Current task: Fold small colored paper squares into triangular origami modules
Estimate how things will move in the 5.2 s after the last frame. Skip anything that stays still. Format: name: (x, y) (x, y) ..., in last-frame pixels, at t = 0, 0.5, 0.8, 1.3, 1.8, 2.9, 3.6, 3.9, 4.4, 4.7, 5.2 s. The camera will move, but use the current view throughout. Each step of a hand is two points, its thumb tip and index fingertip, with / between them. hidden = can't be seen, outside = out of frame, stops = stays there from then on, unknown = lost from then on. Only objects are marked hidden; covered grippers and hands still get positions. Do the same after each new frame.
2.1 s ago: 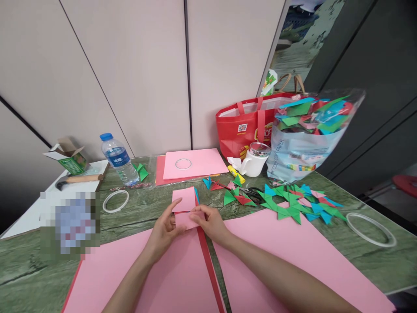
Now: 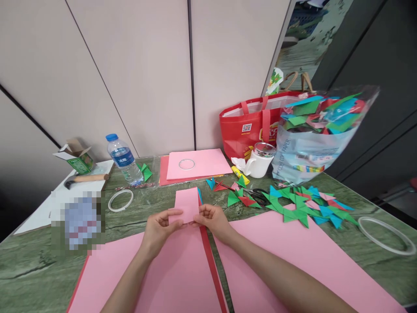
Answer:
left hand: (184, 222)/(182, 213) (184, 220)/(183, 212) (186, 221)/(181, 203) (187, 219)/(178, 202) (188, 220)/(180, 201) (178, 218)/(181, 210) (187, 219)/(182, 206) (188, 220)/(185, 207) (187, 221)/(184, 213) stops
right hand: (195, 219)/(196, 214) (194, 221)/(193, 210) (194, 221)/(192, 210) (191, 228)/(187, 221) (191, 225)/(189, 210) (196, 222)/(187, 219) (197, 214)/(200, 202) (196, 215)/(198, 207) (194, 218)/(195, 213) stops

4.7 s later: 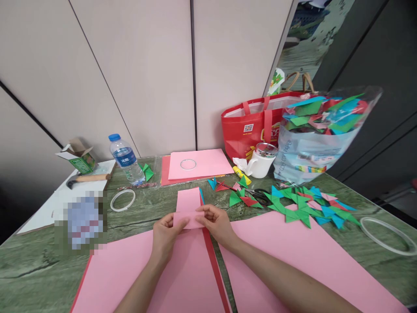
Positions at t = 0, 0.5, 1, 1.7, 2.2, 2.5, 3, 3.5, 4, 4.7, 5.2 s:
left hand: (189, 221)/(187, 213) (189, 219)/(187, 215) (189, 219)/(187, 215) (188, 219)/(186, 217) (189, 218)/(192, 217) (188, 218)/(191, 216) (199, 228)/(196, 224) (194, 226)/(194, 223) (193, 225)/(191, 205) (196, 229)/(200, 225) (194, 224)/(197, 218)

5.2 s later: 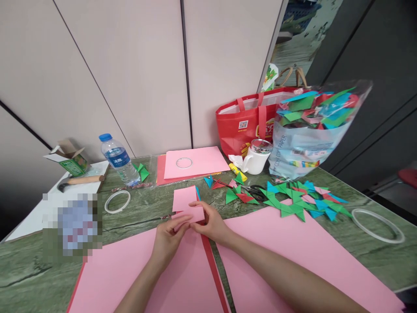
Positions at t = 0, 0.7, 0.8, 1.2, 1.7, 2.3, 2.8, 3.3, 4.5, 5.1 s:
small pink paper square: (191, 215) (188, 214) (187, 214) (185, 214) (181, 213) (186, 219) (185, 217) (185, 218) (189, 213) (186, 212)
left hand: (190, 224)/(193, 218) (188, 222)/(190, 217) (187, 222)/(190, 217) (186, 221)/(188, 215) (182, 219)/(182, 216) (181, 221)/(187, 226) (186, 223)/(188, 223) (180, 218)/(183, 218) (180, 227)/(193, 216) (187, 222)/(183, 209)
right hand: (193, 226)/(190, 208) (194, 223)/(193, 212) (193, 222)/(193, 212) (194, 221)/(193, 211) (198, 211)/(196, 205) (195, 209)/(192, 215) (190, 228)/(189, 220) (191, 225)/(190, 223) (197, 210)/(197, 196) (189, 225)/(189, 208)

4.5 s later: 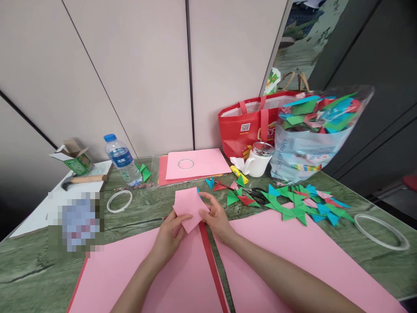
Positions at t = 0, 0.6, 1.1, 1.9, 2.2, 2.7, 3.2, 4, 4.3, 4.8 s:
left hand: (182, 227)/(195, 216) (188, 222)/(185, 210) (188, 218)/(167, 199) (187, 219)/(178, 201) (187, 219)/(181, 203) (189, 219)/(182, 207) (188, 219)/(181, 205) (189, 222)/(184, 206) (190, 222)/(185, 208) (183, 216)/(177, 204)
right hand: (199, 211)/(198, 197) (190, 226)/(191, 208) (193, 220)/(195, 209) (192, 221)/(193, 215) (192, 222)/(191, 218) (191, 223)/(192, 216) (191, 223)/(193, 212) (192, 224)/(197, 201) (194, 225)/(192, 209) (194, 227)/(189, 209)

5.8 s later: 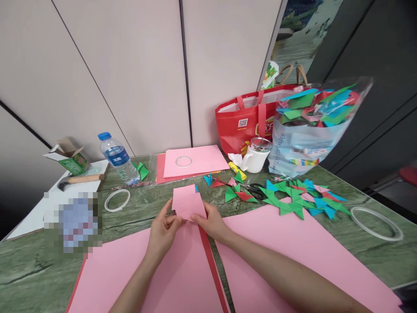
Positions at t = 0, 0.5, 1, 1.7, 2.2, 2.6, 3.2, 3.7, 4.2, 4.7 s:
left hand: (183, 216)/(171, 198) (184, 217)/(180, 213) (185, 217)/(184, 209) (182, 216)/(182, 206) (189, 220)/(187, 208) (192, 222)/(187, 206) (187, 219)/(183, 206) (189, 220)/(184, 207) (190, 220)/(188, 213) (190, 220)/(189, 214)
right hand: (193, 216)/(189, 208) (192, 216)/(192, 206) (194, 211)/(196, 210) (189, 218)/(188, 212) (191, 214)/(195, 211) (191, 214)/(194, 213) (190, 217)/(190, 211) (190, 218)/(190, 212) (191, 214)/(192, 209) (192, 215)/(201, 193)

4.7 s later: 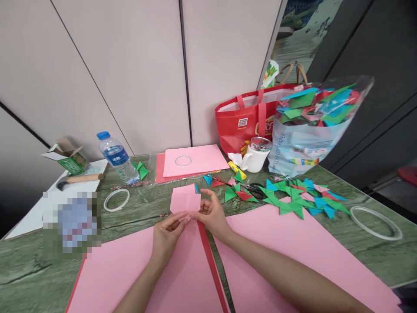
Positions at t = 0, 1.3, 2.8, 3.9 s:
left hand: (190, 220)/(189, 214) (182, 221)/(182, 213) (179, 215)/(177, 205) (190, 222)/(188, 208)
right hand: (191, 214)/(201, 193) (195, 214)/(194, 197) (188, 227)/(185, 218) (191, 215)/(198, 215)

